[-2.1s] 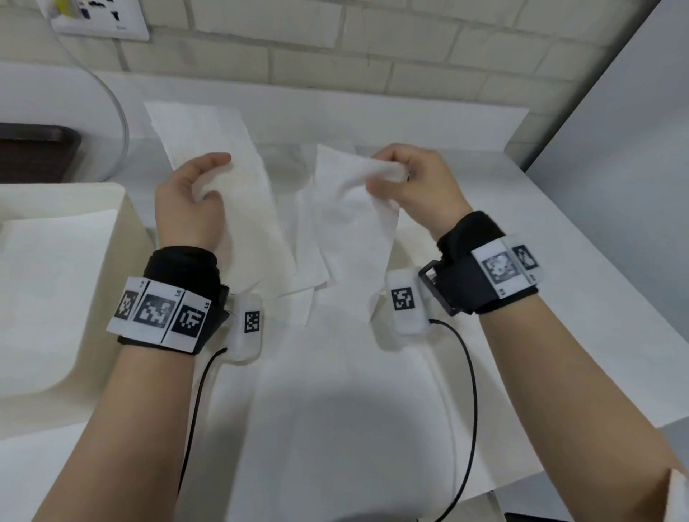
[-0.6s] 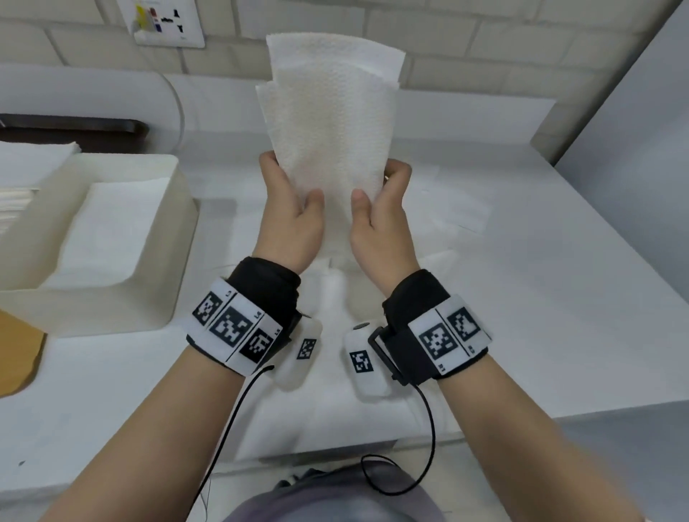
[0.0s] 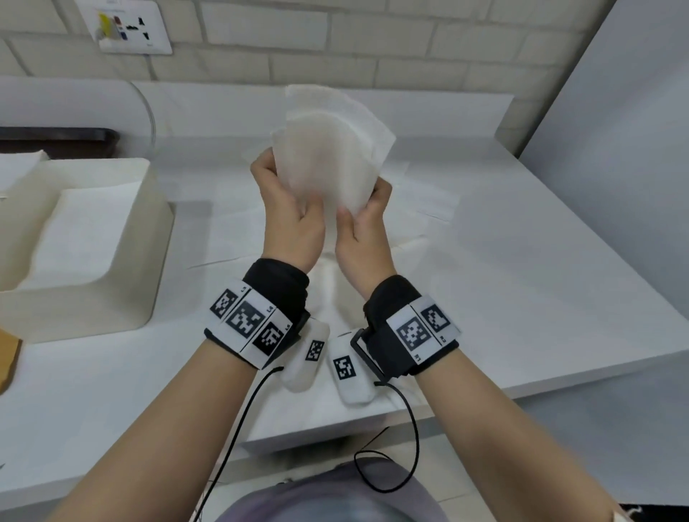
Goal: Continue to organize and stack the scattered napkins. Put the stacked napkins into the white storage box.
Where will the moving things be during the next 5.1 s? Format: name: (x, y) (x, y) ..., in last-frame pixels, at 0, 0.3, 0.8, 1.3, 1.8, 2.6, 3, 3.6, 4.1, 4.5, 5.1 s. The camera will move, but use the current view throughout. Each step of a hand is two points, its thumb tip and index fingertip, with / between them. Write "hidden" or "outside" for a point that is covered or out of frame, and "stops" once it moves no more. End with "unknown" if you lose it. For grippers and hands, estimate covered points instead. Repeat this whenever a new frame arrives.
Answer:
stack of white napkins: (328, 167) (327, 179) (323, 188) (323, 191) (319, 189) (287, 229) (283, 186) (149, 185) (82, 224) (94, 232) (85, 209)
left hand: (311, 196)/(287, 155) (311, 209)/(293, 165) (317, 220)/(296, 172) (303, 206)/(297, 167) (291, 206)/(283, 179) (257, 232)/(253, 221) (257, 188)/(238, 182) (127, 196)/(137, 167) (49, 263)/(47, 221) (86, 264)/(86, 236) (100, 224)/(106, 233)
right hand: (339, 208)/(352, 180) (345, 204)/(353, 179) (350, 183)/(348, 118) (346, 201)/(352, 179) (346, 204)/(346, 186) (330, 216)/(309, 203) (305, 171)/(299, 159) (183, 131)/(160, 117) (114, 175)/(98, 155) (110, 211)/(85, 192) (121, 176)/(110, 170)

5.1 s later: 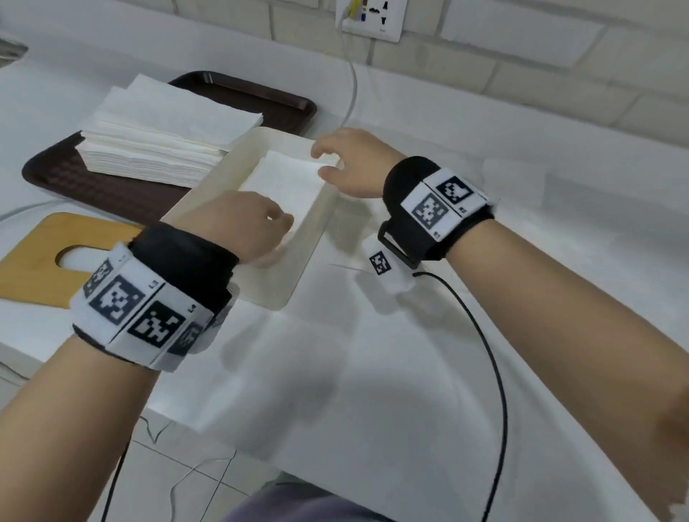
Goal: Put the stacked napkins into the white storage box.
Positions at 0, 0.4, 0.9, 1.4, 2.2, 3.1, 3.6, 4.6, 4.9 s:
stack of white napkins: (282, 194) (280, 209) stops
stack of white napkins: hidden (403, 296) (413, 261) (433, 236) (440, 194) (482, 244) (486, 281) (453, 234) (464, 236)
white paper napkin: hidden hidden hidden (470, 237) (558, 204) hidden hidden hidden hidden
left hand: (289, 212)/(286, 216) (401, 247)/(394, 243) (402, 275)/(401, 238) (425, 209)/(425, 216) (414, 172)/(418, 179) (474, 209)/(510, 202) (485, 259)/(510, 281) (439, 200)/(450, 180) (450, 200)/(464, 178)
right hand: (318, 166)/(310, 154) (427, 276)/(426, 252) (432, 255)/(428, 258) (456, 272)/(462, 182) (592, 177)/(587, 159) (527, 188)/(521, 176) (525, 226)/(517, 215) (534, 361)/(545, 318) (525, 321)/(542, 305)

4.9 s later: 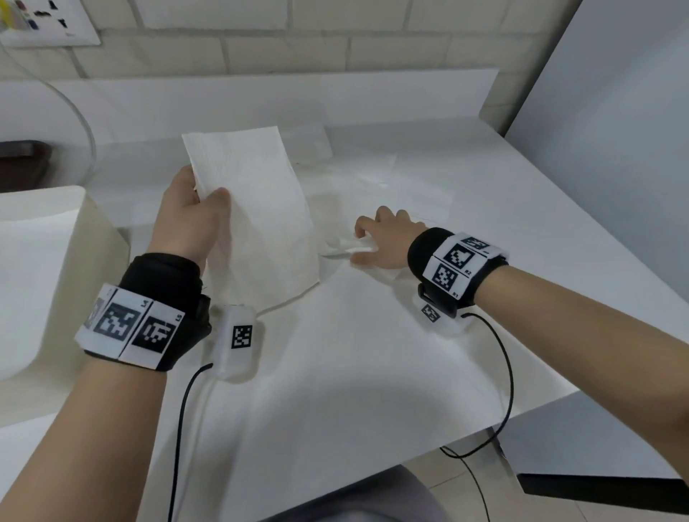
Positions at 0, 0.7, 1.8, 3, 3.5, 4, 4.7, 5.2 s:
stack of white napkins: (256, 215) (261, 182) (247, 189) (270, 212) (266, 213) (262, 213) (246, 210) (266, 216)
white paper napkin: (347, 239) (346, 233) (328, 159) hidden hidden hidden hidden hidden
white paper napkin: hidden hidden hidden (348, 216) (346, 224) (337, 219) (335, 154) hidden
left hand: (221, 190)/(224, 163) (225, 163)/(226, 125) (214, 171)/(224, 146) (245, 197)/(236, 171) (241, 198)/(235, 171) (239, 197)/(231, 170) (214, 197)/(214, 170) (229, 190)/(238, 169)
right hand: (352, 258)/(361, 237) (371, 230)/(329, 228) (346, 84)/(341, 84) (381, 254)/(361, 243) (381, 247)/(357, 235) (356, 230)/(331, 223) (364, 115)/(352, 92) (282, 215)/(290, 161)

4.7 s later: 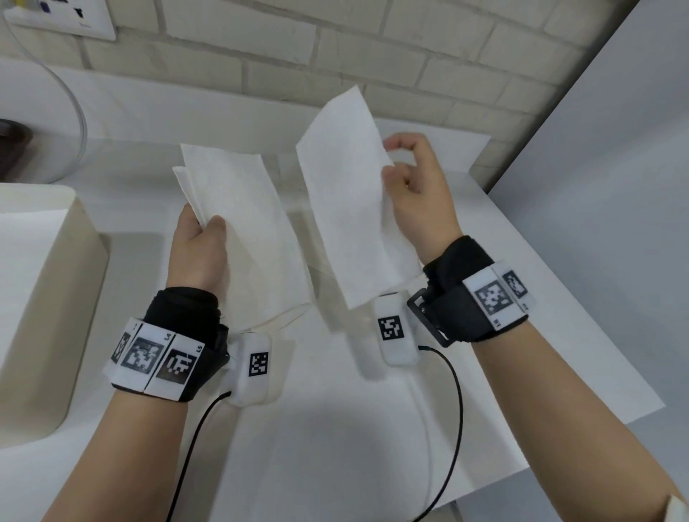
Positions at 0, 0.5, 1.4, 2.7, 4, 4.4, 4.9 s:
stack of white napkins: (250, 237) (274, 249) (240, 210) (233, 187) (238, 152) (230, 198) (232, 192)
left hand: (219, 220)/(224, 192) (241, 218)/(255, 199) (219, 238)/(192, 193) (227, 225)/(180, 170) (217, 215)/(195, 170) (207, 220)/(190, 183) (208, 223)/(187, 170)
right hand: (389, 168)/(383, 147) (292, 251)/(305, 197) (275, 235)/(266, 195) (256, 221)/(262, 186) (267, 202)/(266, 179) (261, 219)/(260, 193) (258, 211)/(265, 187)

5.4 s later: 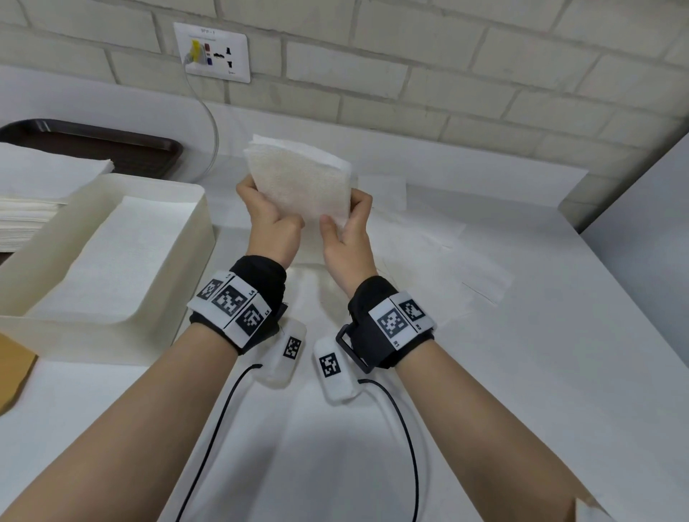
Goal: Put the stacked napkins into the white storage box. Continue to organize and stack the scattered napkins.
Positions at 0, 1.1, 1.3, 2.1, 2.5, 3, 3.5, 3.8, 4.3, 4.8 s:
stack of white napkins: (305, 194) (309, 207) (314, 228) (318, 238) (311, 185) (315, 209) (315, 211) (311, 211) (214, 232) (143, 246)
left hand: (293, 218)/(270, 179) (285, 220)/(290, 190) (276, 206)/(233, 153) (300, 226)/(295, 228) (290, 215)/(276, 173) (284, 240)/(283, 207) (282, 235)/(281, 214) (281, 224)/(275, 198) (177, 268)/(191, 246) (80, 288)/(89, 248)
right hand: (327, 219)/(337, 198) (318, 227)/(338, 190) (327, 233)/(328, 216) (327, 234)/(323, 218) (320, 218)/(330, 196) (341, 179)/(363, 120) (331, 204)/(358, 156) (325, 218)/(326, 204) (236, 207)/(219, 153) (166, 231)/(160, 202)

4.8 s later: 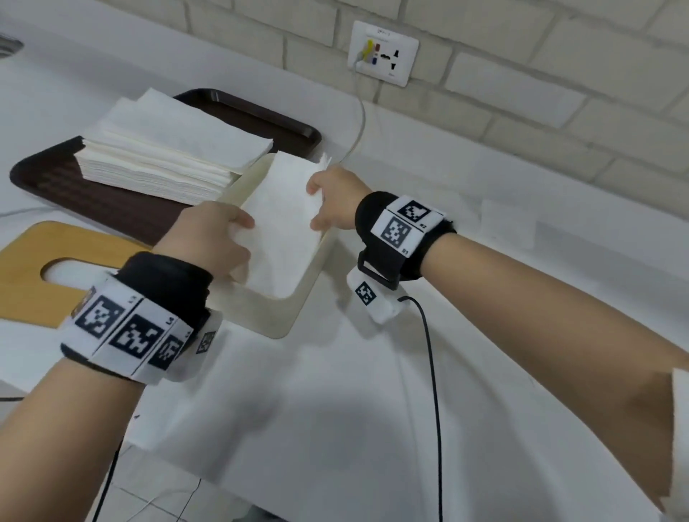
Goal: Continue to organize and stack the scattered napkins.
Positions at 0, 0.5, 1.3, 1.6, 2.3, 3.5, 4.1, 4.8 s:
stack of white napkins: (280, 224) (275, 238) (296, 216) (294, 210) stops
white paper napkin: hidden hidden hidden (459, 315) (533, 370) (557, 281) (530, 267) (507, 253)
white paper napkin: hidden hidden hidden hidden hidden (579, 355) (568, 337) (650, 314)
left hand: (241, 254)/(253, 219) (250, 277)/(250, 243) (308, 234)/(300, 228) (484, 260)/(478, 268) (528, 381)/(543, 345) (568, 265)/(576, 262) (529, 255)/(547, 252) (505, 239)/(520, 227)
right hand: (313, 218)/(312, 189) (287, 233)/(276, 211) (329, 217)/(319, 186) (480, 320)/(481, 293) (585, 387)/(566, 381) (583, 405)/(557, 343) (578, 351)/(557, 349) (680, 301)/(665, 263)

